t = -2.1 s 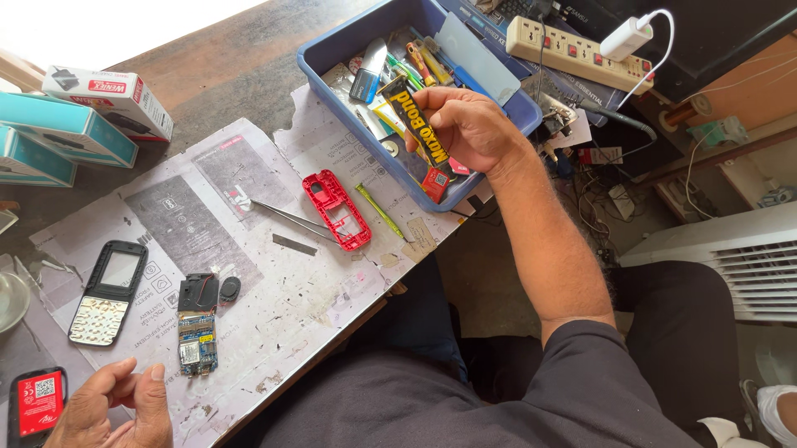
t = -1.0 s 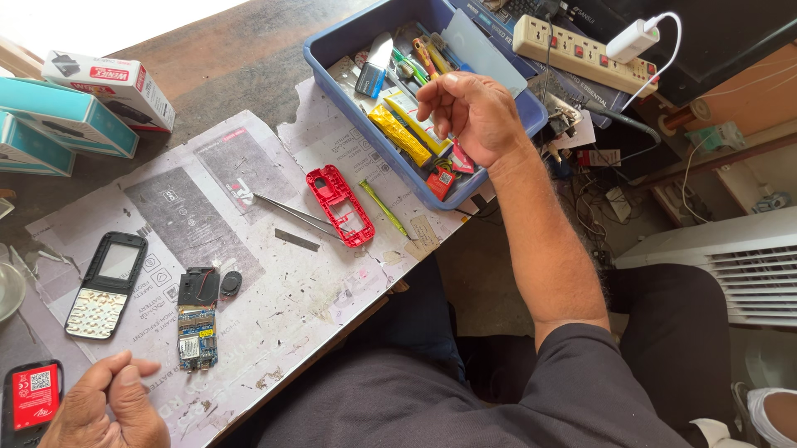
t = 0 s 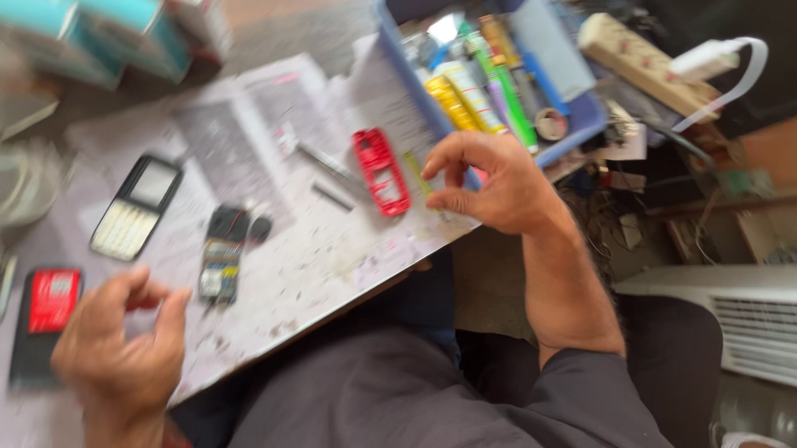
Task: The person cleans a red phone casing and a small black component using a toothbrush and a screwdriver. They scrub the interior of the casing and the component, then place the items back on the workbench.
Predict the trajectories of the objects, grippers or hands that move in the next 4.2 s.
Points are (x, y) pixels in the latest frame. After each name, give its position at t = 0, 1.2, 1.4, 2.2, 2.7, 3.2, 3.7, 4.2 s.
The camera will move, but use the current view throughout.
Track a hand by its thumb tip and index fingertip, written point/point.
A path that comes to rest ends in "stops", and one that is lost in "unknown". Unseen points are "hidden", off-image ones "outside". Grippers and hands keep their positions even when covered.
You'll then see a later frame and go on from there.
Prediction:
left hand: (182, 289)/(144, 277) (171, 303)/(133, 291) (165, 299)/(133, 284) (169, 282)/(154, 271) (200, 278)/(180, 265) (179, 277)/(178, 268) (183, 273)/(170, 266) (188, 269)/(167, 263)
right hand: (429, 205)/(434, 174) (272, 225)/(284, 222) (275, 243)/(286, 238) (282, 246)/(293, 239) stops

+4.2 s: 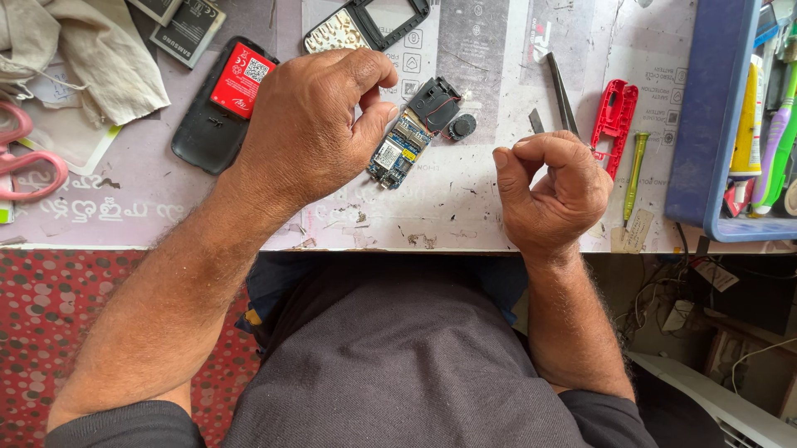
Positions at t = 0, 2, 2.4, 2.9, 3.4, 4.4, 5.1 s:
small black oval speaker: (462, 127) (462, 127) (462, 127) (469, 121) (477, 114) (484, 137) (492, 126)
left hand: (396, 108)/(386, 87) outside (420, 188)/(405, 106) (467, 148)/(464, 128) (475, 129)/(487, 102) (466, 129)/(498, 102) (472, 123)/(491, 117)
right hand: (499, 147)/(523, 150) (529, 122)/(552, 112) (470, 149)/(492, 95) (514, 130)/(535, 110) (505, 139)/(527, 120) (495, 137)/(517, 95) (525, 145)/(554, 115)

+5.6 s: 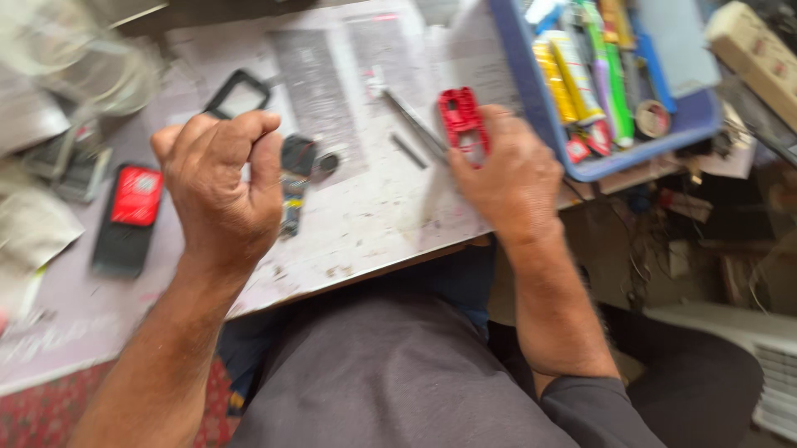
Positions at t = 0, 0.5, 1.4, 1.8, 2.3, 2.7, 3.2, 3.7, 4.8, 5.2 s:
red phone casing: (464, 128) (376, 197) (393, 206) (393, 206) (393, 206) (393, 206) (393, 206) (393, 206) (393, 206) (401, 183)
small black oval speaker: (326, 164) (326, 164) (326, 164) (326, 164) (326, 164) (326, 164) (326, 164) (326, 164) (324, 181) (324, 181)
green and purple toothbrush: (600, 68) (600, 68) (600, 68) (600, 68) (600, 68) (579, 84) (471, 114) (445, 81) (434, 126) (434, 126)
left hand: (279, 137)/(276, 134) (90, 223)/(43, 209) (182, 235)/(180, 251) (189, 232)/(186, 232) unknown
right hand: (456, 148)/(485, 112) (371, 214)/(388, 165) (392, 120)/(399, 117) (420, 179)/(429, 166) (635, 112)/(651, 97) (603, 102)/(618, 95) (480, 136)/(483, 118) (447, 95)/(455, 95) (374, 207)/(388, 163) (382, 200)/(396, 155)

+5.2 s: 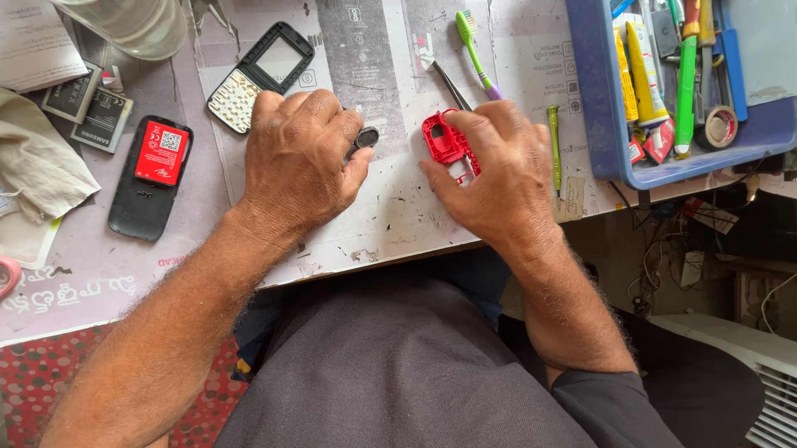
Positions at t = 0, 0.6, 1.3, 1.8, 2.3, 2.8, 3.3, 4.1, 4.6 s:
red phone casing: (453, 152) (460, 117) (460, 117) (460, 117) (460, 156) (393, 180) (398, 187) (389, 191) (387, 193)
small black oval speaker: (366, 138) (367, 145) (377, 155) (381, 143) stops
left hand: (372, 157)/(355, 130) (371, 162)/(357, 134) (300, 116)/(310, 98) (280, 110)/(283, 98) (288, 109)/(295, 99) (354, 183)/(364, 127) (364, 191)/(373, 140) (334, 157)/(351, 149) (333, 161)/(350, 149)
right hand: (426, 168)/(450, 120) (386, 158)/(387, 127) (388, 154)/(383, 145) (482, 116)/(484, 99) (454, 193)/(481, 133) (412, 217)/(420, 160) (413, 227)/(419, 166) (438, 187)/(388, 205) (438, 190)/(384, 206)

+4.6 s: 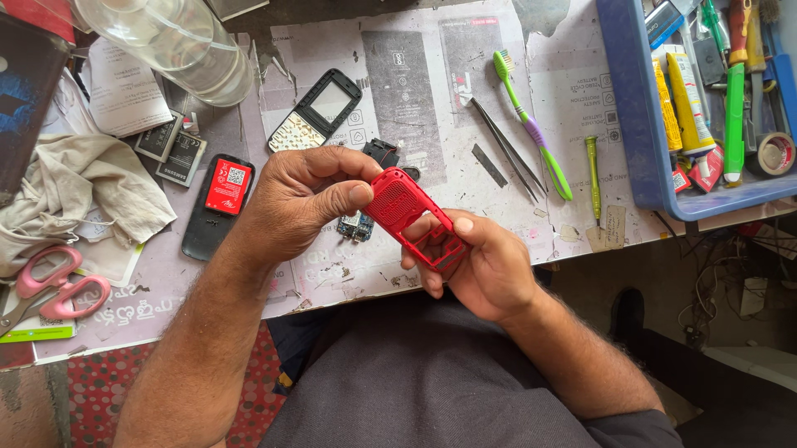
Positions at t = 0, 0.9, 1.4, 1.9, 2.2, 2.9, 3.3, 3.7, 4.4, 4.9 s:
red phone casing: (415, 220) (420, 205) (419, 211) (404, 203) (399, 208) (398, 206) (400, 207) (404, 206) (404, 204) (415, 206)
left hand: (365, 192)/(381, 180) (375, 227)/(389, 161) (373, 232)/(390, 159) (364, 204)/(369, 183) (362, 202)/(365, 184) (363, 200)/(365, 181) (365, 200)/(365, 182) (355, 183)/(365, 175) (355, 182)/(365, 174) (377, 240)/(388, 149)
right hand: (465, 217)/(413, 230) (416, 240)/(434, 203) (418, 244)/(441, 207) (448, 218)/(414, 210) (439, 223)/(403, 217) stops

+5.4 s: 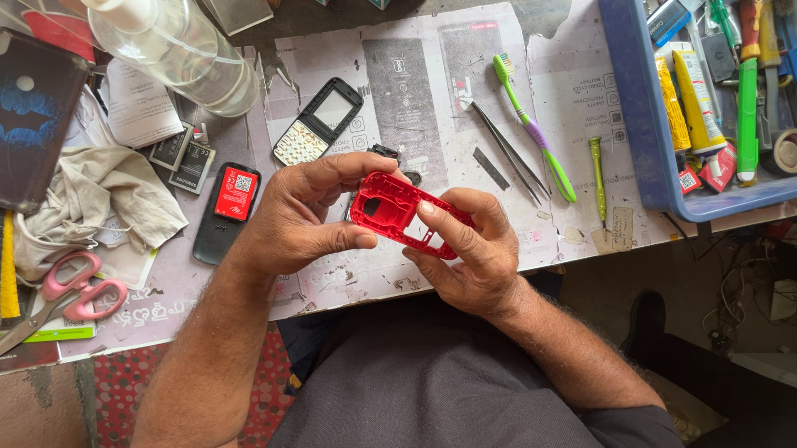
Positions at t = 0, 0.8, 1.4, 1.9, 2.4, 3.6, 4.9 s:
left hand: (374, 247)/(387, 169) (376, 243)/(387, 159) (376, 244)/(387, 161) (376, 244)/(388, 163) (377, 242)/(387, 164) (377, 243)/(386, 164) (360, 191)/(372, 183)
right hand: (401, 254)/(420, 206) (406, 249)/(431, 203) (407, 254)/(441, 204) (407, 250)/(443, 190) (405, 249)/(437, 190) (403, 256)/(433, 191) (440, 223)/(406, 204)

